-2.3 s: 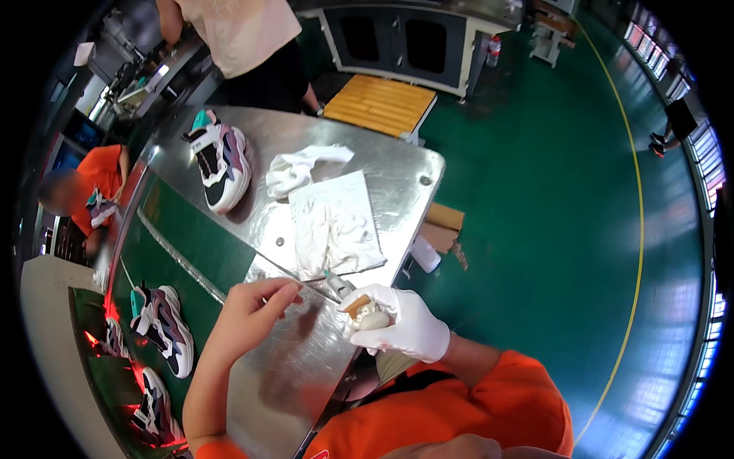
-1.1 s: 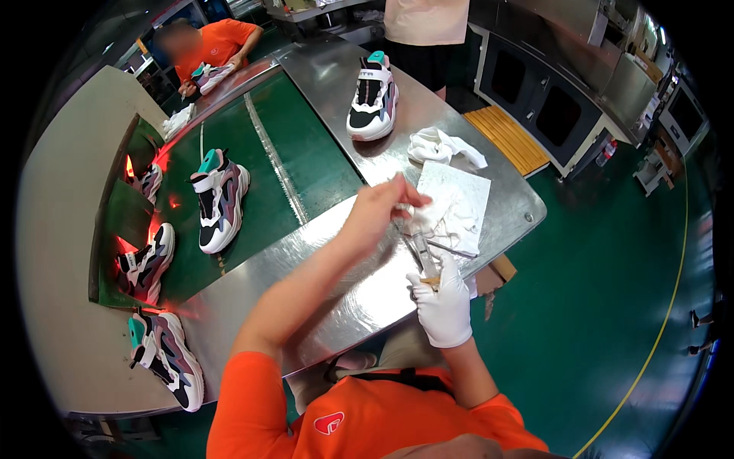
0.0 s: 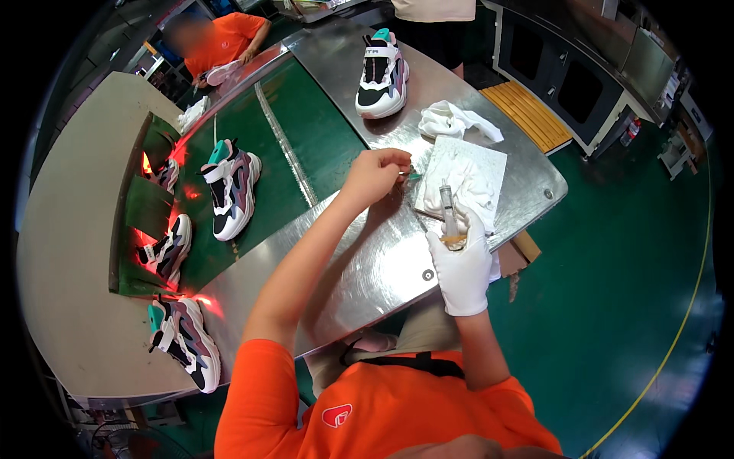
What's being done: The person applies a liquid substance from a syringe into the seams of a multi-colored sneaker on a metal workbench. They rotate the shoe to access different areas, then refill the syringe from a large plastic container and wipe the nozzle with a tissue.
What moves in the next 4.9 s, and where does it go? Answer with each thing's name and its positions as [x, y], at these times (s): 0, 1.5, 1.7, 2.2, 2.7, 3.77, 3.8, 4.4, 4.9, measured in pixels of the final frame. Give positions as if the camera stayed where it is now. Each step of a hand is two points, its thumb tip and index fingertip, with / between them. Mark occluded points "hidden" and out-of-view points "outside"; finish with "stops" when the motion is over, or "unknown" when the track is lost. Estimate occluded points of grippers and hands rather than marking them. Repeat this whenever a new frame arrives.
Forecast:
clear syringe with tan finger grip: [450, 216] [363, 204] [367, 202] [369, 198] [254, 312] [230, 204] [247, 193] [222, 214] [221, 223]
large white plastic jug: [494, 267] hidden hidden [518, 309] [437, 346] [236, 284] [242, 275] [254, 264] [258, 261]
left hand: [398, 164]/[408, 157] [354, 197]/[350, 196] [365, 198]/[354, 194] [389, 219]/[351, 174] [275, 322]/[232, 287] [213, 298]/[163, 269] [211, 291]/[162, 264] [239, 292]/[191, 245] [233, 297]/[190, 236]
right hand: [429, 237]/[457, 209] [486, 274]/[499, 270] [487, 275]/[493, 275] [525, 322]/[538, 305] [524, 393]/[529, 271] [242, 235]/[240, 194] [254, 205]/[257, 173] [226, 194]/[220, 186] [213, 202]/[215, 202]

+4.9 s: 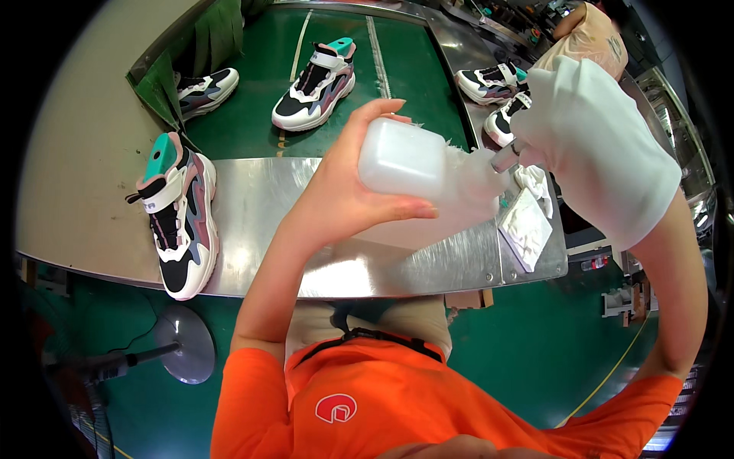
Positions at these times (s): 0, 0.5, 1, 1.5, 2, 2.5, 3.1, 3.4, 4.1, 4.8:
clear syringe with tan finger grip: [508, 155] [509, 289] [457, 309] [454, 307] [456, 309] [456, 307] [454, 303] [528, 331] [523, 336] hidden
large white plastic jug: [422, 187] [406, 237] [389, 235] [389, 235] [389, 235] [389, 235] [383, 223] [445, 262] [490, 351] hidden
left hand: [431, 212]/[397, 108] [417, 284]/[422, 270] [450, 312]/[458, 305] [456, 291]/[461, 300] [457, 292]/[461, 301] [459, 291]/[465, 298] [383, 291]/[416, 281] [429, 305]/[474, 278] [500, 364]/[523, 346] [471, 270]/[472, 259]
right hand: [540, 148]/[542, 151] [518, 301]/[539, 300] [448, 333]/[469, 300] [461, 345]/[485, 312] [464, 354]/[486, 323] [463, 354]/[484, 323] [452, 332]/[478, 287] [530, 350]/[528, 331] [507, 368]/[520, 355] [435, 310]/[448, 309]

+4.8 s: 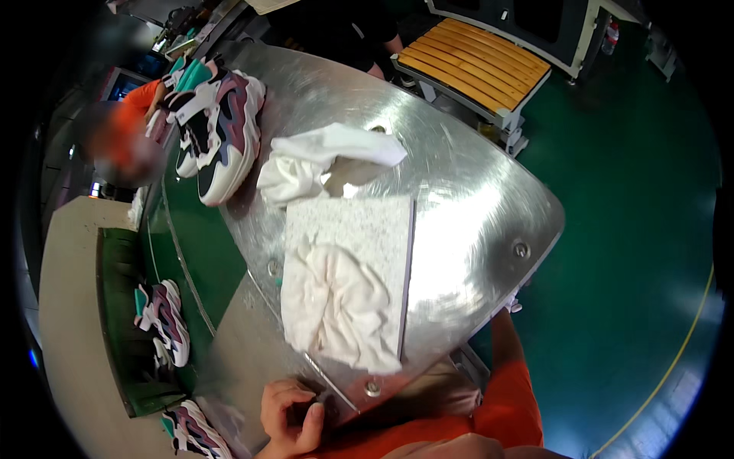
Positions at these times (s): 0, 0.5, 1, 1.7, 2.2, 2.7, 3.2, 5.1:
clear syringe with tan finger grip: hidden hidden [600, 274] [281, 337] [337, 313] [334, 306] [261, 422] [239, 435]
green needle tip: [279, 282] [279, 282] [279, 282] [279, 282] [279, 282] [234, 355] [206, 408] hidden
loose white wiping cloth: [321, 161] [321, 161] [307, 137] [204, 290] [294, 198] stops
left hand: [320, 403]/[305, 395] [322, 395]/[310, 387] [289, 141]/[290, 114] [179, 300]/[205, 269] [277, 222]/[269, 173] [301, 255]/[300, 248] [202, 400]/[211, 396] [198, 423]/[202, 404]
right hand: [490, 293]/[506, 278] [484, 280]/[493, 270] [582, 297]/[612, 268] [280, 367]/[266, 299] [344, 351]/[345, 307] [345, 341]/[341, 307] [281, 454]/[262, 410] outside/[237, 429]

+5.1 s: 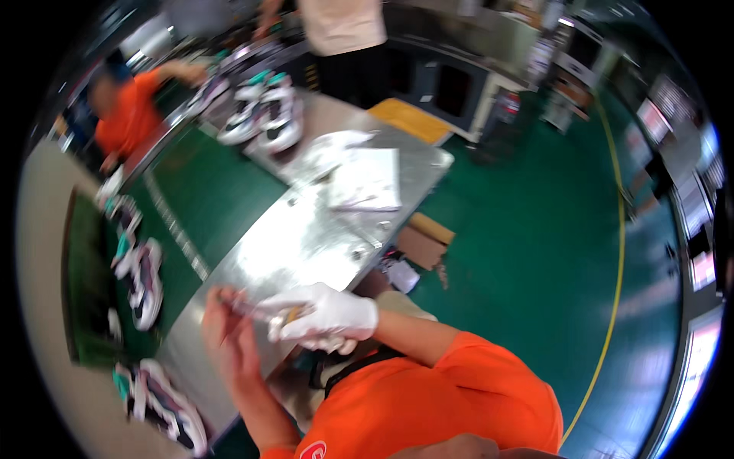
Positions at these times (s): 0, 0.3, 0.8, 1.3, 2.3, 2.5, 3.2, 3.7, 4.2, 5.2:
clear syringe with tan finger grip: [264, 312] [260, 307] [273, 317] [267, 315] [257, 325] [252, 315] [245, 328] [233, 305] [249, 325] [234, 305]
left hand: [212, 307]/[219, 290] [213, 294]/[223, 283] [222, 300]/[236, 290] [219, 299]/[237, 294] [213, 315]/[241, 311] [209, 303]/[232, 300] [202, 314]/[226, 309] [192, 295]/[215, 288] [204, 319]/[229, 308] [190, 302]/[211, 290]
right hand: [280, 337]/[258, 313] [284, 334]/[262, 307] [297, 332]/[270, 308] [292, 336]/[270, 309] [289, 337]/[293, 338] [278, 326]/[287, 330] [281, 340]/[288, 349] [268, 327]/[266, 313] [282, 339]/[283, 335] [268, 313]/[269, 305]

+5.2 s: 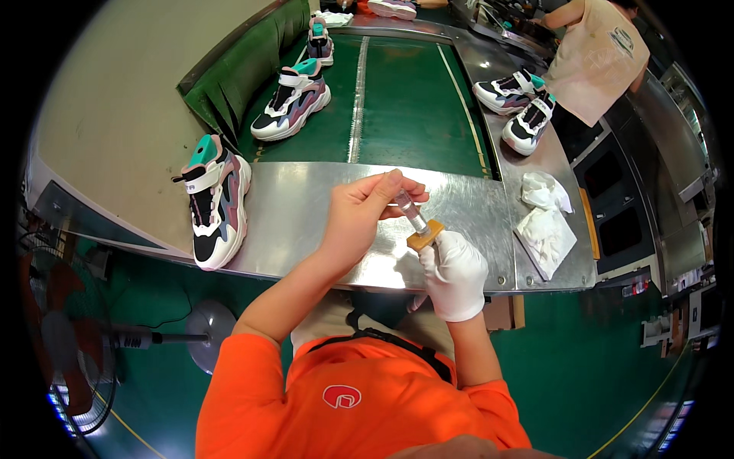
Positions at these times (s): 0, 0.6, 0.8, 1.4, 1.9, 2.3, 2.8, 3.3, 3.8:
clear syringe with tan finger grip: [414, 215] [411, 231] [410, 234] [526, 191] [604, 200] [594, 144] [601, 141] [562, 178] [579, 195]
green needle tip: hidden hidden hidden [535, 161] [620, 182] [610, 127] [608, 128] [605, 129] [599, 132]
loose white wiping cloth: [545, 192] [545, 192] [545, 192] [545, 192] [545, 192] [545, 192] [545, 192] [545, 192] [556, 260]
left hand: [393, 174]/[412, 186] [392, 195]/[413, 210] [391, 198]/[413, 212] [433, 107]/[445, 118] [532, 115]/[546, 130] [556, 146]/[566, 150] [547, 215]/[553, 206] [577, 146]/[574, 148] [604, 152]/[600, 163]
right hand: [423, 247]/[432, 243] [426, 260]/[423, 247] [417, 266]/[418, 261] [503, 218]/[501, 220] [583, 208]/[576, 207] [579, 152]/[575, 157] [579, 152]/[580, 159] [536, 222]/[564, 189] [523, 340]/[579, 200]

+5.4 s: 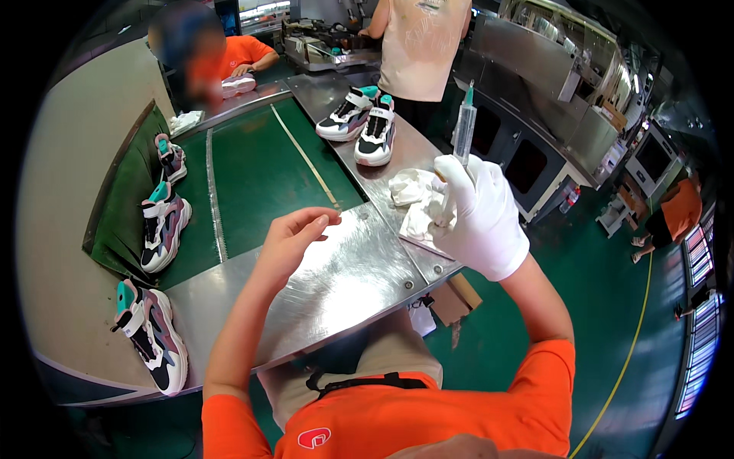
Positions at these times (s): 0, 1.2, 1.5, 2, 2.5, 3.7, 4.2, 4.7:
clear syringe with tan finger grip: [463, 135] [413, 216] [410, 203] [426, 177] [471, 125] [499, 117] stops
green needle tip: [469, 95] hidden hidden [419, 140] [476, 85] [510, 78] stops
loose white wiping cloth: [414, 187] [411, 180] [400, 166] [374, 141] [374, 174] [383, 183] stops
left hand: [328, 218]/[338, 216] [405, 175]/[407, 170] [400, 154]/[400, 151] [369, 127]/[368, 125] [371, 160]/[369, 156] [382, 169]/[380, 161] stops
right hand: [447, 217]/[441, 166] [434, 257]/[413, 227] [437, 253]/[411, 223] [443, 239]/[419, 200] [460, 198]/[453, 145] [479, 189]/[478, 135] stops

